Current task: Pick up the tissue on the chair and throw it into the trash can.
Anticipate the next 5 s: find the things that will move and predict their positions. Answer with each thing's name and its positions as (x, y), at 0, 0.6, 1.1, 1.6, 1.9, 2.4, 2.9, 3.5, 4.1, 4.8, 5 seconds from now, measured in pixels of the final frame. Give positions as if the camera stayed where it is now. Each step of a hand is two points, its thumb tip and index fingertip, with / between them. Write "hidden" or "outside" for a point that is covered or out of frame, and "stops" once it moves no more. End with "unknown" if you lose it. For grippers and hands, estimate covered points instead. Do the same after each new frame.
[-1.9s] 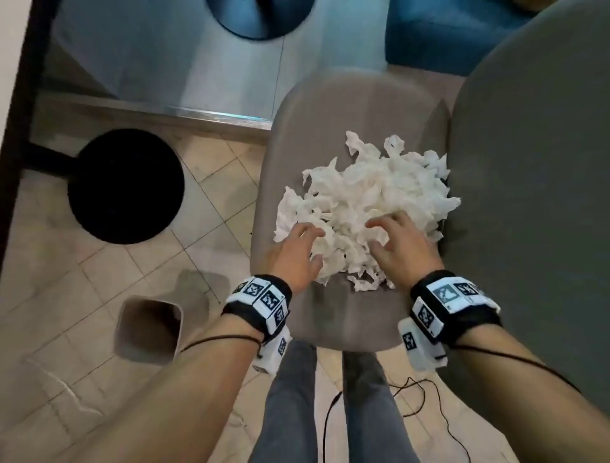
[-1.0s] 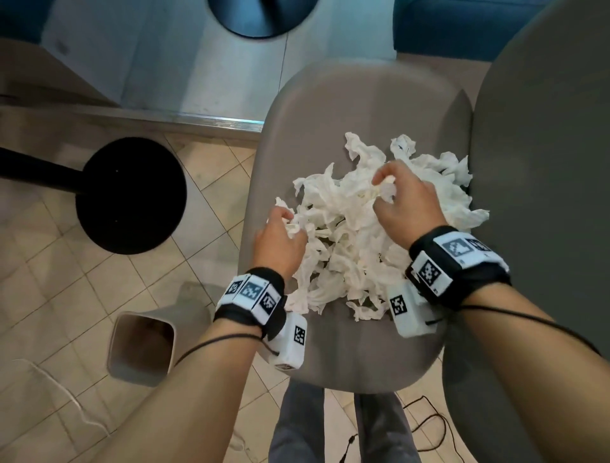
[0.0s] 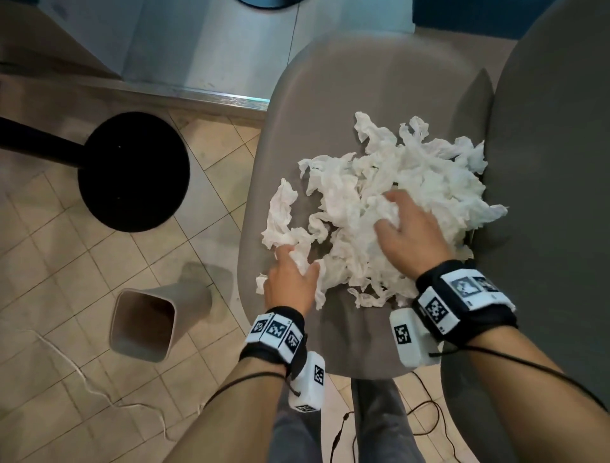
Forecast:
crumpled white tissue wad: (291, 263) (286, 267) (266, 289) outside outside (114, 372) (129, 350) (81, 377) hidden hidden hidden
crumpled white tissue bunch: (386, 212) (392, 218) (384, 221) (203, 359) (147, 390) (129, 342) hidden hidden hidden hidden hidden
left hand: (315, 259)/(295, 247) (291, 264)/(295, 264) (287, 287)/(293, 281) (135, 385)/(160, 395) (126, 421)/(129, 427) (128, 370)/(114, 358) (151, 355)/(129, 342) (144, 402)/(148, 388) (309, 321)/(311, 298) (333, 288)/(327, 290) (301, 258)/(304, 255)
right hand: (380, 222)/(381, 194) (401, 227)/(389, 213) (375, 241)/(367, 217) (170, 329)/(175, 342) (126, 392)/(128, 385) (135, 344)/(127, 338) (141, 350)/(126, 324) (156, 361)/(158, 347) (361, 301)/(361, 279) (431, 264)/(428, 279) (438, 267)/(439, 263)

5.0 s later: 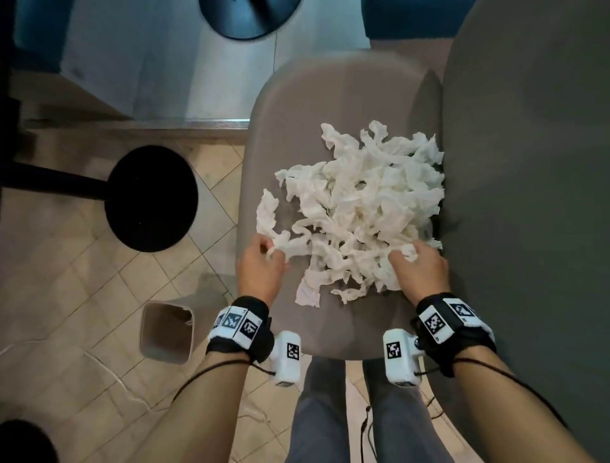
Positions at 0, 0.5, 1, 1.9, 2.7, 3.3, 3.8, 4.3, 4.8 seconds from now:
crumpled white tissue wad: (271, 224) (284, 231) (298, 262) (292, 262) (289, 242) (294, 249) (292, 264) (250, 310) (207, 379)
crumpled white tissue bunch: (407, 253) (387, 272) (388, 249) (405, 242) (383, 261) (389, 257) (379, 253) (277, 298) (167, 369)
left hand: (277, 255)/(278, 253) (285, 243)/(277, 242) (295, 268)/(295, 256) (288, 271)/(293, 265) (291, 254)/(293, 240) (302, 265)/(309, 254) (309, 282)/(303, 285) (222, 323)/(228, 330) (157, 400)/(165, 395)
right hand: (396, 252)/(402, 248) (376, 276)/(384, 267) (395, 264)/(389, 250) (400, 248)/(398, 243) (383, 260)/(384, 259) (382, 258)/(379, 242) (357, 218)/(370, 246) (267, 270)/(253, 270) (163, 364)/(151, 375)

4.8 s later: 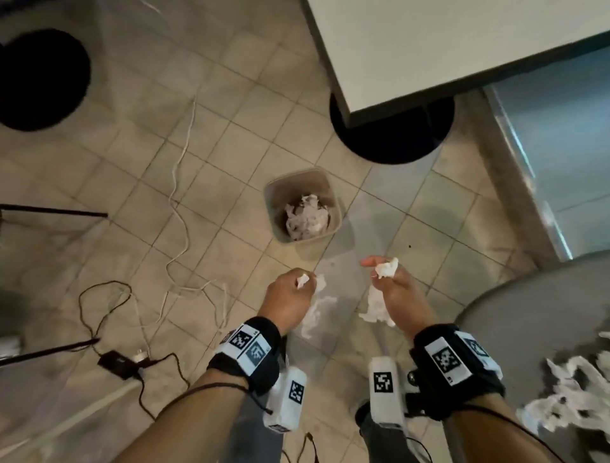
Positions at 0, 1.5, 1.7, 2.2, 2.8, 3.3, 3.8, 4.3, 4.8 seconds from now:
left hand: (312, 279)/(318, 284) (310, 236)/(314, 227) (354, 258)/(365, 253) (565, 428)/(573, 425) outside outside outside outside outside
right hand: (379, 281)/(360, 271) (342, 215)/(347, 205) (391, 241)/(402, 223) outside outside outside outside outside outside

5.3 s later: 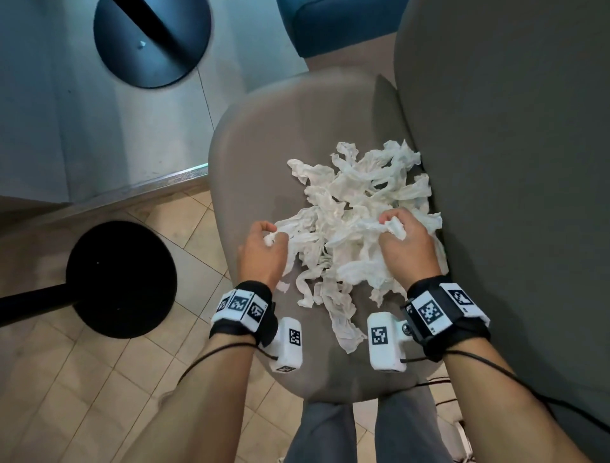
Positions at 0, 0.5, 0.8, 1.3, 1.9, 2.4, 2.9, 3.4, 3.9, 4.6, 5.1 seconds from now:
crumpled white tissue wad: (272, 239) (278, 257) (274, 264) (297, 273) (315, 298) (343, 392) outside outside (179, 454) hidden hidden
crumpled white tissue bunch: (393, 228) (361, 219) (387, 219) (420, 229) (422, 252) (401, 308) (264, 443) (198, 454) (169, 453) hidden hidden
left hand: (279, 234)/(278, 227) (285, 249)/(285, 264) (275, 269)/(285, 258) (311, 276)/(310, 272) (325, 303)/(335, 282) (346, 368)/(359, 371) outside outside (187, 453)/(171, 448) (205, 453)/(203, 442) (323, 308)/(313, 289)
right hand: (387, 237)/(377, 228) (351, 224)/(359, 228) (385, 225)/(381, 222) (397, 241)/(407, 237) (402, 269)/(401, 241) (399, 298)/(393, 294) (273, 441)/(250, 448) (204, 456)/(186, 449) outside/(161, 427) (224, 426)/(210, 413) (393, 279)/(399, 251)

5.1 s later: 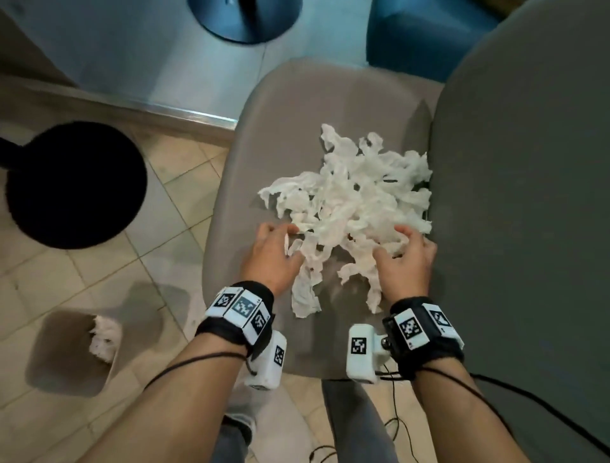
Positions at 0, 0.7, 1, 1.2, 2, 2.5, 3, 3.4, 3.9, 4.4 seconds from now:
crumpled white tissue wad: hidden hidden (336, 178) (334, 176) (327, 166) (324, 199) (311, 225) (293, 272) (194, 361) outside
crumpled white tissue bunch: hidden hidden (428, 226) (415, 211) (437, 232) (438, 234) (418, 248) (384, 252) (294, 295) (90, 409)
left hand: (302, 249)/(299, 230) (347, 207)/(346, 220) (340, 179)/(336, 187) (344, 187)/(355, 168) (339, 174)/(331, 186) (319, 212)/(344, 204) (311, 243)/(333, 224) (299, 238)/(309, 259) (214, 354)/(215, 342) (21, 457)/(44, 454)
right hand: (379, 247)/(393, 225) (422, 231)/(408, 231) (416, 226)/(420, 234) (409, 211)/(412, 197) (428, 238)/(427, 227) (426, 241)/(430, 235) (403, 259)/(400, 243) (380, 243)/(374, 230) (289, 313)/(266, 282) (82, 408)/(57, 408)

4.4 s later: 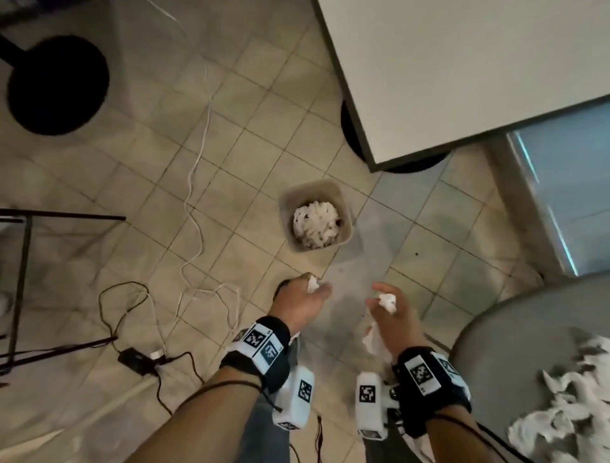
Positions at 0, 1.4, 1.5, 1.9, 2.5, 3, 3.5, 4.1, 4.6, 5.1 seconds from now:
pile of white tissue strips: (572, 410) (572, 410) (572, 410) (572, 410) (572, 410) (578, 407) outside (586, 413) (577, 407) (585, 422)
left hand: (329, 285)/(326, 293) (321, 241)/(328, 237) (339, 257)/(346, 255) (497, 372)/(504, 372) outside outside outside outside outside outside
right hand: (371, 303)/(368, 288) (347, 248)/(356, 237) (372, 258)/(382, 247) (555, 388)/(557, 379) outside outside outside outside outside outside

